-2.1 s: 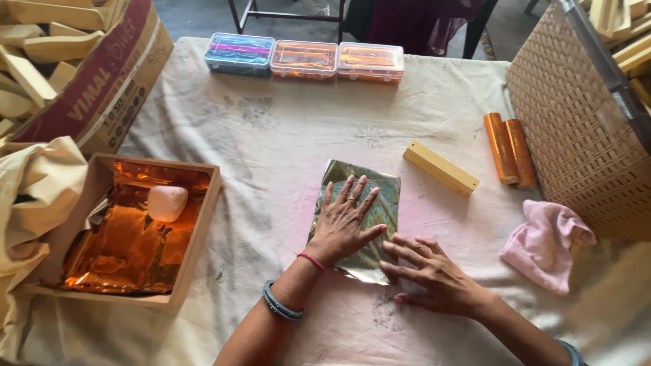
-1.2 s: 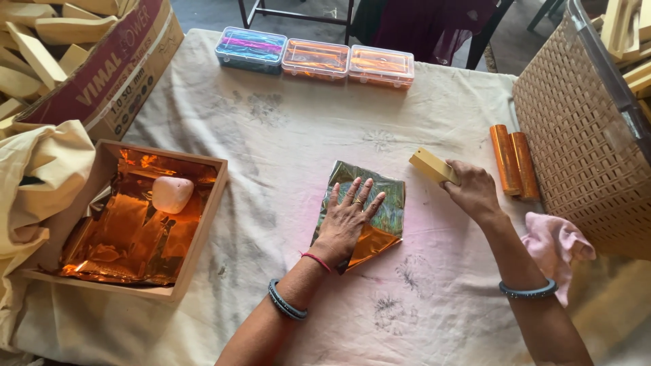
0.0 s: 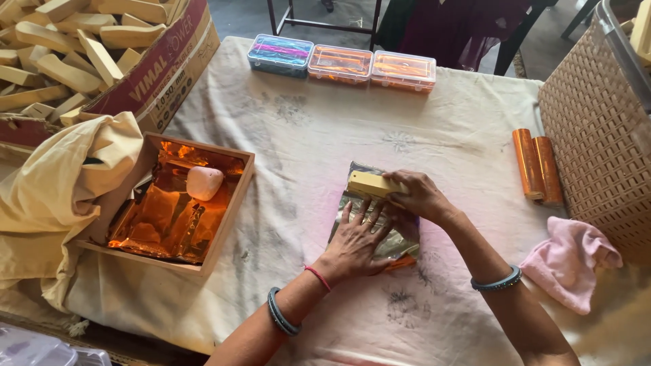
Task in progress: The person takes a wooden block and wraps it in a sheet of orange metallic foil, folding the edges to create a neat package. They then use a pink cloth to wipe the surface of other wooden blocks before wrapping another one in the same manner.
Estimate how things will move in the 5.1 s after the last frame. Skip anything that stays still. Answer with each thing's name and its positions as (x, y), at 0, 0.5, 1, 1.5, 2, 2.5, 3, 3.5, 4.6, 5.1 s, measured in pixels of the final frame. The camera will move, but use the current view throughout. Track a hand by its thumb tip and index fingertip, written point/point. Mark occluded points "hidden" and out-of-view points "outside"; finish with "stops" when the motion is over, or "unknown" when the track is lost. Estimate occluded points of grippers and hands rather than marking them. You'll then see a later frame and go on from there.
rectangular wooden block: (378, 186) (379, 189) (379, 189) (379, 192) (377, 197) (377, 196) (381, 199) (381, 199) (377, 198) (374, 196)
orange and silver foil sheet: (379, 218) (378, 217) (377, 218) (376, 218) (376, 219) (376, 218) (376, 218) (377, 217) (370, 222) (367, 206)
left hand: (398, 261)/(394, 215) (398, 263)/(392, 214) (395, 263)/(391, 214) (395, 262)/(390, 221) (394, 264)/(389, 227) (395, 264)/(391, 227) (390, 264)/(388, 224) (394, 264)/(389, 224) (345, 175)/(353, 152) (352, 178)/(358, 176)
right hand: (388, 195)/(384, 174) (385, 199)/(382, 176) (387, 198)/(380, 175) (384, 199)/(378, 177) (382, 205)/(376, 183) (379, 204)/(378, 181) (392, 181)/(395, 164) (393, 181)/(393, 174) (386, 210)/(387, 193) (392, 211)/(387, 190)

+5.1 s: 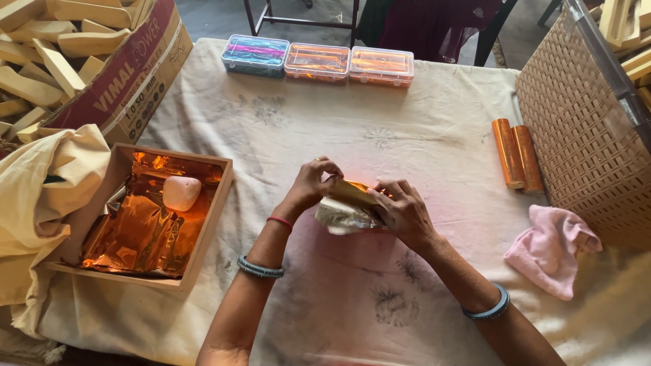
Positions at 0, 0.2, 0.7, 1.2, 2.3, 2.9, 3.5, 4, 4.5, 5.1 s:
rectangular wooden block: (358, 196) (359, 197) (364, 201) (372, 205) (371, 205) (369, 202) (368, 204) (369, 205) (369, 204) (367, 200)
orange and silver foil sheet: (352, 207) (350, 207) (359, 229) (365, 233) (364, 222) (366, 226) (370, 219) (372, 231) (372, 234) (371, 228)
left hand: (335, 179)/(341, 177) (333, 184)/(334, 182) (354, 188)/(356, 182) (342, 207)/(360, 189) (350, 209)/(359, 191) (351, 210)/(357, 194) (352, 215)/(356, 196) (349, 221)/(353, 202) (359, 243)/(351, 210) (356, 239)/(350, 218)
right hand: (377, 211)/(370, 190) (371, 213)/(370, 191) (374, 212)/(371, 194) (416, 184)/(417, 176) (382, 246)/(375, 244) (393, 192)/(395, 191) (388, 201)/(391, 195) (387, 206)/(390, 201) (387, 213)/(387, 197) (391, 212)/(391, 190)

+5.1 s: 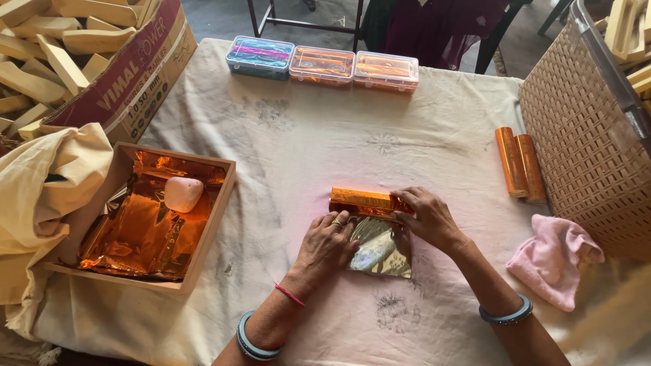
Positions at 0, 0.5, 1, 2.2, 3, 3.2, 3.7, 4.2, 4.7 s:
orange and silver foil sheet: (373, 231) (373, 231) (370, 218) (372, 209) (370, 210) (374, 213) (366, 218) (364, 224) (367, 232)
left hand: (358, 242)/(352, 221) (354, 235)/(348, 225) (352, 236)/(346, 231) (346, 211)/(353, 188) (335, 213)/(337, 185) (370, 241)/(363, 207) (359, 256)/(364, 252) (395, 295)/(396, 237) (396, 307)/(395, 265)
right hand: (393, 215)/(394, 193) (392, 217)/(395, 193) (396, 218)/(396, 193) (392, 221)/(398, 197) (391, 218)/(392, 197) (391, 220)/(392, 196) (391, 220)/(391, 198) (389, 225)/(390, 204) (389, 230)/(391, 212)

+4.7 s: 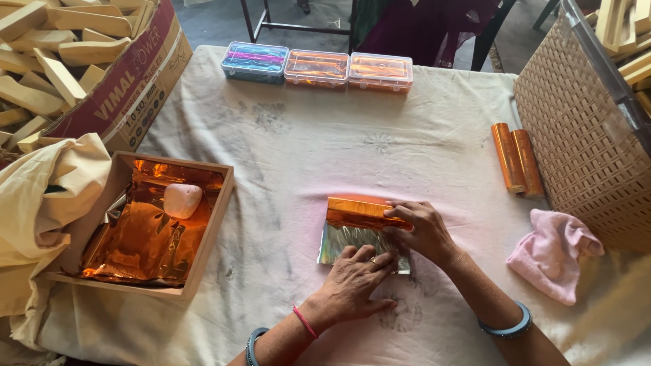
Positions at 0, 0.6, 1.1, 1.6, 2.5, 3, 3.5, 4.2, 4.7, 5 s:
rectangular wooden block: (367, 211) (366, 214) (364, 208) (371, 186) (372, 189) (378, 192) (378, 193) (376, 192) (370, 192) (374, 196)
orange and silver foil sheet: (363, 232) (361, 234) (359, 227) (369, 200) (368, 201) (377, 203) (377, 201) (376, 198) (369, 195) (374, 200)
left hand: (394, 305)/(392, 264) (393, 304)/(393, 262) (394, 300)/(394, 257) (406, 270)/(396, 234) (391, 258)/(390, 233) (370, 194)/(368, 173) (364, 196)/(365, 182) (359, 203)/(362, 181) (345, 206)/(351, 170) (362, 194)/(360, 172)
right hand: (386, 229)/(387, 211) (388, 230)/(384, 211) (396, 225)/(388, 202) (400, 198)/(394, 176) (395, 202)/(394, 184) (397, 201)/(394, 183) (396, 205)/(394, 191) stops

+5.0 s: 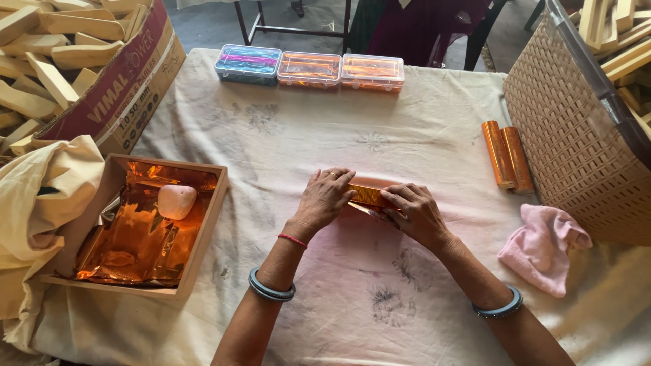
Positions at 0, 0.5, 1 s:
rectangular wooden block: (366, 196) (365, 205) (366, 210)
orange and silver foil sheet: (366, 200) (365, 208) (366, 215)
left hand: (354, 195)/(352, 173) (349, 206)/(348, 194) (348, 216)/(349, 202)

